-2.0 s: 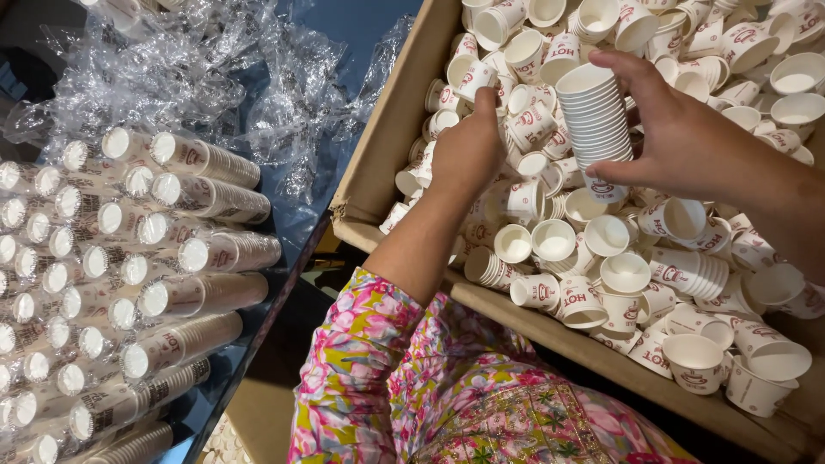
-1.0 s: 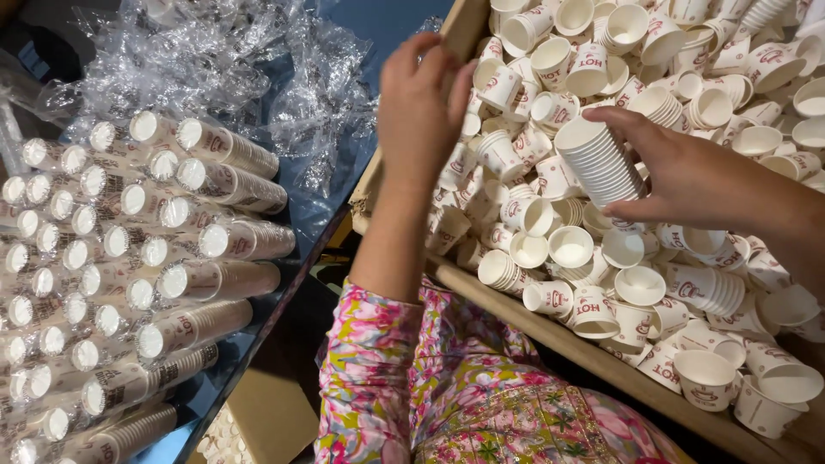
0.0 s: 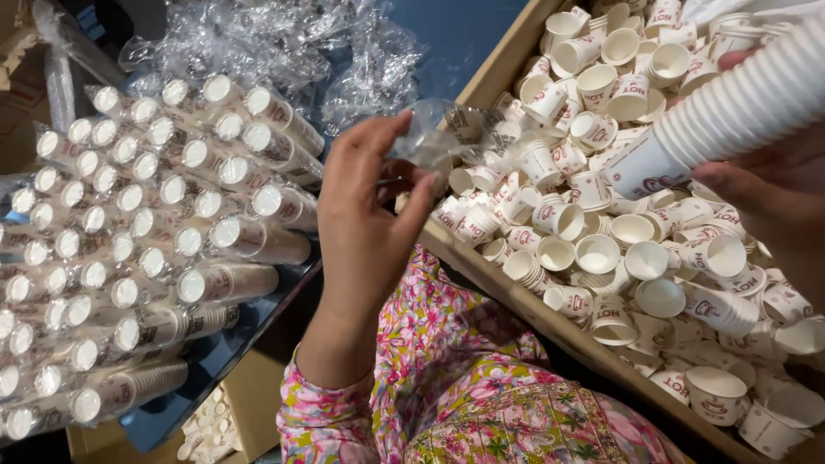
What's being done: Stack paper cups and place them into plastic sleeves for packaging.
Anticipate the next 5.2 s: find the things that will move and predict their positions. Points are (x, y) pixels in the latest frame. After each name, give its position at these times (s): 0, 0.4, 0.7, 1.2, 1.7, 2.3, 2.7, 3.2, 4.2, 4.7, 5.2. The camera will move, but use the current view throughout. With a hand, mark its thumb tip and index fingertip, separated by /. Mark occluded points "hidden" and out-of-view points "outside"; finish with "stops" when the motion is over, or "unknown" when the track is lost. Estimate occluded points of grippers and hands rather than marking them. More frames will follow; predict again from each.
tall stack of paper cups: hidden hidden (304, 282) (286, 349) (296, 352) (306, 370) (325, 380) (341, 374) (336, 372) (285, 377) (273, 393)
clear plastic sleeve: (445, 135) (365, 307) (303, 382) (233, 417) (300, 405) (308, 399) (321, 400) (278, 421) (264, 415) (317, 384) (307, 400)
left hand: (427, 178)/(404, 118) (362, 348)/(316, 294) (323, 415)/(274, 368) (324, 408)/(243, 401) (349, 441)/(270, 369) (354, 396)/(276, 360) (365, 393)/(281, 360) (362, 389)/(281, 379) (341, 382)/(294, 370) (333, 399)/(291, 348) (317, 410)/(221, 408)

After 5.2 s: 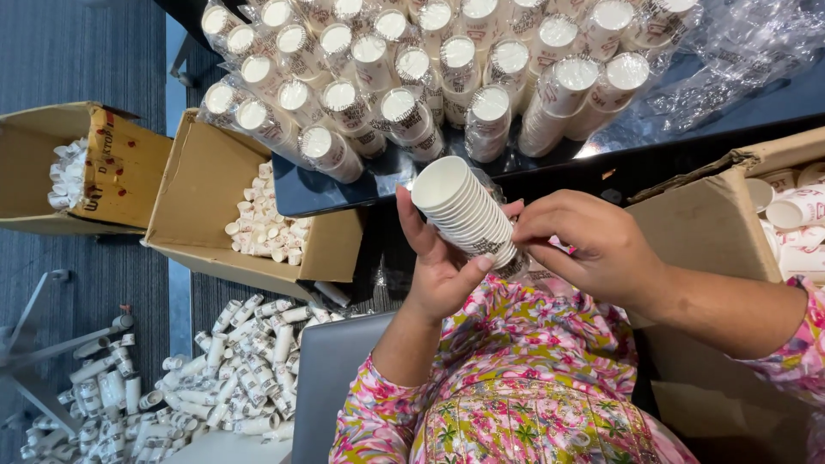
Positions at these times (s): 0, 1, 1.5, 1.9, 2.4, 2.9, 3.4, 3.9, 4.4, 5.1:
tall stack of paper cups: (465, 214) (466, 230) (470, 244) (467, 247) (450, 251) (465, 266) (471, 263) (459, 263) (479, 253) (491, 266)
clear plastic sleeve: (496, 245) (489, 262) (479, 269) (476, 267) (454, 261) (465, 268) (474, 267) (459, 263) (479, 253) (491, 266)
left hand: (489, 260)/(402, 189) (506, 269)/(440, 221) (514, 263)/(464, 238) (506, 270)/(460, 242) (501, 266)/(450, 225) (505, 277)/(463, 234) (516, 267)/(493, 247) (491, 256)/(482, 245) (531, 303)/(492, 242) (515, 296)/(504, 264)
right hand: (526, 250)/(519, 233) (521, 261)/(526, 234) (526, 263)/(523, 243) (526, 269)/(524, 250) (510, 284)/(492, 252) (519, 280)/(504, 259) (527, 260)/(520, 245) (504, 294)/(508, 270) (518, 284)/(515, 262) (518, 295)/(524, 236)

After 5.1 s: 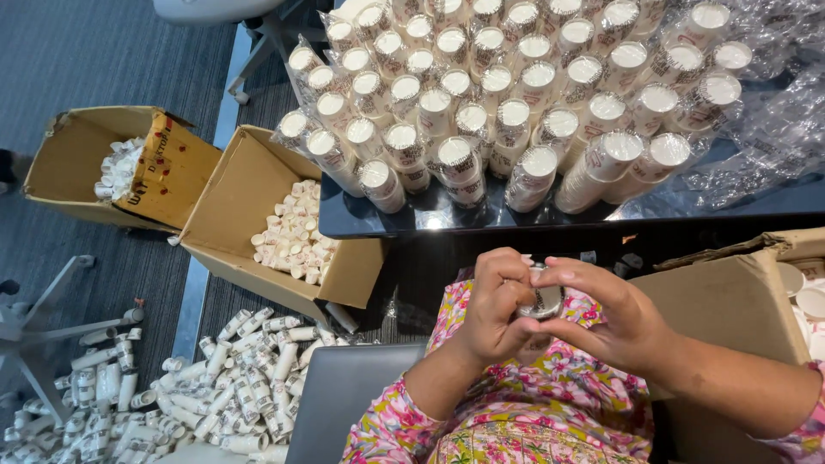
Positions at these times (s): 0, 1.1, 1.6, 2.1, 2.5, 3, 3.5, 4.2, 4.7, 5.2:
tall stack of paper cups: (541, 299) (524, 297) (424, 195) (415, 186) (438, 156) stops
clear plastic sleeve: (541, 299) (524, 297) (424, 195) (415, 186) (438, 156) stops
short stack of paper cups: hidden hidden hidden hidden hidden hidden (767, 282) (792, 328) outside outside
white printed paper cup: hidden hidden hidden hidden hidden hidden (821, 287) outside hidden hidden
white printed paper cup: hidden hidden hidden hidden hidden hidden hidden hidden (781, 419) outside
left hand: (544, 334)/(534, 302) (552, 302)/(512, 275) (443, 212)/(404, 193) (439, 210)/(402, 196) (450, 228)/(412, 215) (648, 294)/(648, 276) (760, 322)/(774, 282) (771, 343)/outside (792, 330)/outside outside
right hand: (543, 334)/(559, 277) (564, 241)/(542, 238) (552, 252)/(532, 253) (540, 265)/(520, 266) (555, 253)/(531, 254) outside (777, 312)/(792, 295) outside (795, 419)/(813, 409) outside

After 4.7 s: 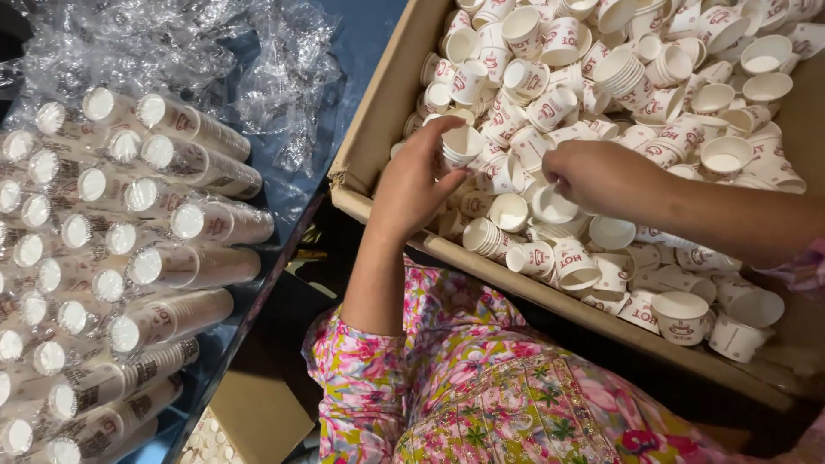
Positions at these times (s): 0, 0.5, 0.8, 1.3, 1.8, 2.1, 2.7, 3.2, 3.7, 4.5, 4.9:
short stack of paper cups: (459, 146) (538, 172) (531, 170) (511, 173) (524, 194) (510, 174) (512, 177) (508, 179) (511, 181) (502, 174) (501, 175)
white printed paper cup: (554, 204) (574, 151) hidden hidden hidden hidden hidden hidden hidden hidden hidden
white printed paper cup: hidden hidden (570, 141) (581, 138) (530, 184) hidden hidden hidden hidden hidden hidden
left hand: (465, 177)/(458, 121) (536, 201)/(523, 120) (531, 209)/(532, 137) (526, 198)/(502, 142) (534, 226)/(514, 137) (524, 202)/(503, 134) (526, 205)/(504, 143) (522, 206)/(500, 146) (522, 207)/(503, 150) (517, 199)/(492, 142) (515, 200)/(490, 143)
right hand: (557, 196)/(557, 175) (593, 131)/(591, 113) (563, 144)/(574, 126) (593, 126)/(593, 109) (527, 177)/(523, 161) (539, 156)/(539, 127) (570, 133)/(562, 100) (576, 149)/(572, 103) (588, 166)/(583, 124) (626, 141)/(613, 131) (611, 132)/(603, 126)

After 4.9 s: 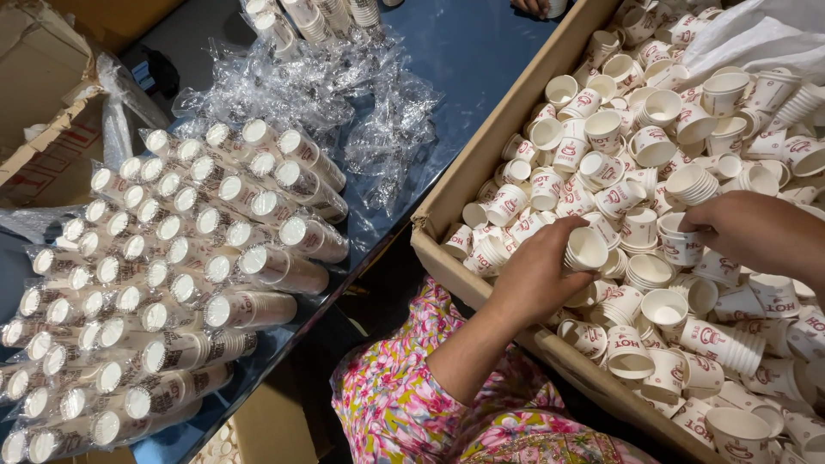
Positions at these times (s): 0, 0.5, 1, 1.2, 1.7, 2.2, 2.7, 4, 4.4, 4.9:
short stack of paper cups: (585, 250) (591, 252) (592, 244) (593, 243) (592, 247) (582, 244) (584, 245) (583, 244) (580, 241) (570, 242)
white printed paper cup: (679, 235) (601, 232) hidden hidden hidden hidden hidden hidden hidden hidden
white printed paper cup: hidden hidden (651, 239) (650, 228) (595, 242) hidden hidden hidden hidden hidden
left hand: (595, 276)/(581, 221) (605, 277)/(586, 217) (603, 270)/(594, 216) (604, 270)/(593, 214) (602, 276)/(593, 207) (602, 266)/(584, 213) (602, 267)/(585, 213) (600, 267)/(583, 212) (597, 264)/(580, 210) (588, 264)/(571, 210)
right hand: (700, 241)/(692, 234) (634, 252)/(619, 232) (669, 257)/(657, 245) (666, 247)/(663, 239) (618, 261)/(600, 223) (646, 276)/(634, 251) (651, 274)/(656, 272) (624, 290)/(610, 271) (667, 300)/(642, 267) (651, 250)/(643, 197)

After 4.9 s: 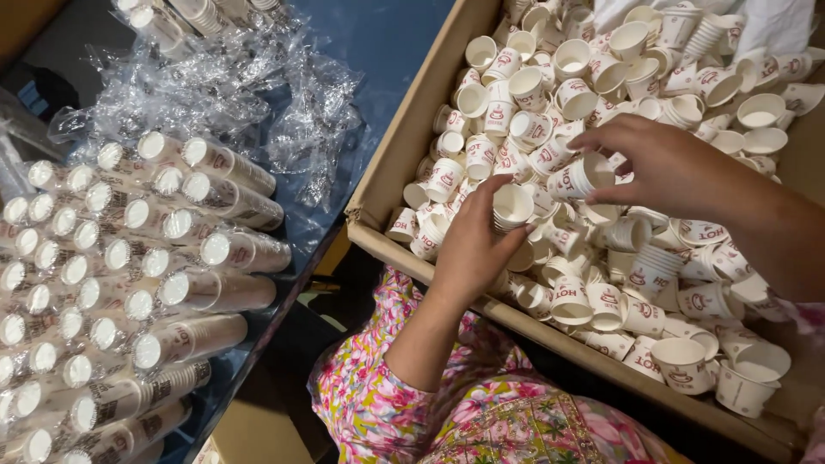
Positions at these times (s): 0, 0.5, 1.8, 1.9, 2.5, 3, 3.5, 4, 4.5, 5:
short stack of paper cups: (511, 209) (513, 212) (523, 205) (522, 202) (551, 234) (519, 199) (522, 201) (523, 202) (547, 219) (529, 197)
white printed paper cup: hidden hidden hidden hidden hidden hidden (586, 191) (603, 168) (560, 200) hidden
left hand: (530, 228)/(507, 177) (533, 234)/(510, 180) (533, 233)/(519, 167) (528, 228)/(514, 166) (567, 253)/(548, 193) (533, 218)/(511, 163) (536, 220)/(511, 165) (536, 222)/(512, 167) (555, 244)/(544, 173) (540, 219)/(519, 163)
right hand: (588, 204)/(575, 152) (589, 193)/(577, 144) (560, 204)/(558, 179) (565, 229)/(561, 192) (570, 232)/(549, 189) (583, 242)/(581, 218) (600, 209)/(601, 199) (626, 187)/(632, 172) (586, 230)/(578, 217) (612, 222)/(610, 203)

